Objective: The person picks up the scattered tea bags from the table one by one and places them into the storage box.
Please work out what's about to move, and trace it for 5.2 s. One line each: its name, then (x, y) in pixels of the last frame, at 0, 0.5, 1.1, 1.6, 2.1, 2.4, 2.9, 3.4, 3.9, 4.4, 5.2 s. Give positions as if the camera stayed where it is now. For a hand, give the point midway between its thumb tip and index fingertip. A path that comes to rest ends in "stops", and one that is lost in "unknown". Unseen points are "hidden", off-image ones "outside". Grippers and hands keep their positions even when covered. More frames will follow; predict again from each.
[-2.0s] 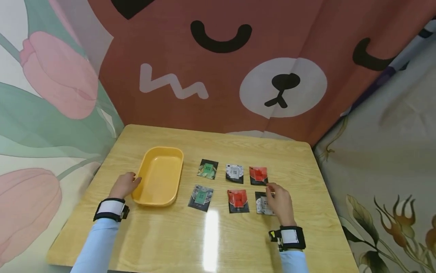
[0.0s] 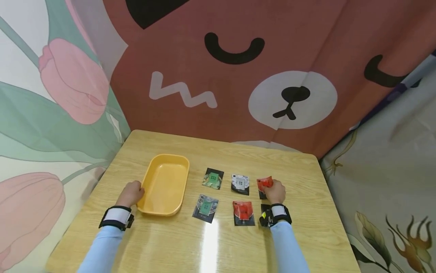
red and black tea bag: (265, 186) (267, 184) (255, 179) (243, 180) (235, 180) (231, 179) (225, 178) (218, 176) (212, 175) (207, 172) (199, 170)
right hand: (269, 187) (271, 185) (258, 178) (245, 178) (237, 179) (234, 178) (227, 178) (220, 176) (214, 175) (208, 170) (202, 168)

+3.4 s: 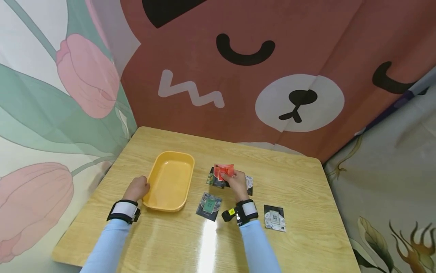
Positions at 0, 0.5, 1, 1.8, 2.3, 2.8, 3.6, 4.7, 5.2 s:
red and black tea bag: (223, 174) (217, 174) (212, 170) (205, 168) (200, 168) (195, 169) (183, 174) (175, 176) (171, 185)
right hand: (225, 175) (219, 173) (214, 168) (207, 167) (202, 167) (196, 167) (189, 173) (178, 175) (176, 175)

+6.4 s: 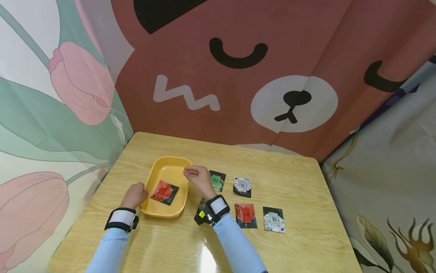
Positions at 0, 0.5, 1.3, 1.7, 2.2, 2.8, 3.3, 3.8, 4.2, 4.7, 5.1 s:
right hand: (185, 171) (193, 171) (208, 175) (215, 176) (226, 179) (236, 181) (247, 181) (250, 181) (246, 180) (242, 182) (243, 184)

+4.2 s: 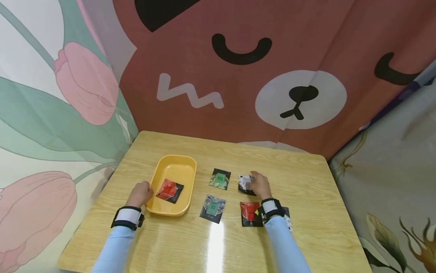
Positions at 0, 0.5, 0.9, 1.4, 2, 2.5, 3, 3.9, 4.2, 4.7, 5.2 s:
white and black tea bag: (247, 184) (245, 182) (246, 182) (251, 182) (253, 181) (252, 178) (244, 176) (230, 174) (226, 174) (217, 173) (211, 172)
right hand: (251, 178) (248, 180) (248, 182) (254, 178) (259, 180) (257, 176) (250, 173) (235, 171) (231, 172) (222, 171) (214, 171)

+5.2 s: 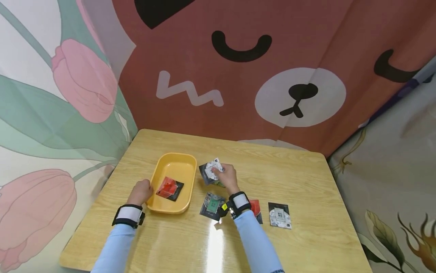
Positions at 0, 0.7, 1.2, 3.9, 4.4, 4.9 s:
white and black tea bag: (211, 171) (206, 172) (204, 172) (179, 182) (178, 185) (178, 197)
right hand: (214, 169) (209, 170) (207, 170) (182, 181) (180, 184) (178, 183)

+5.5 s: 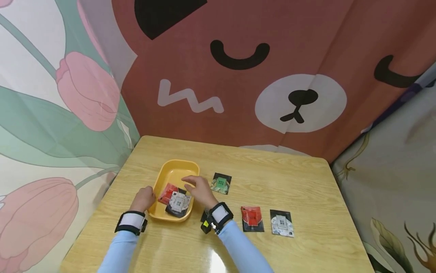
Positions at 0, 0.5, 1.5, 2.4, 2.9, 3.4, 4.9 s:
right hand: (185, 183) (199, 178) (216, 176) (214, 182) (215, 180) (222, 182) (229, 179)

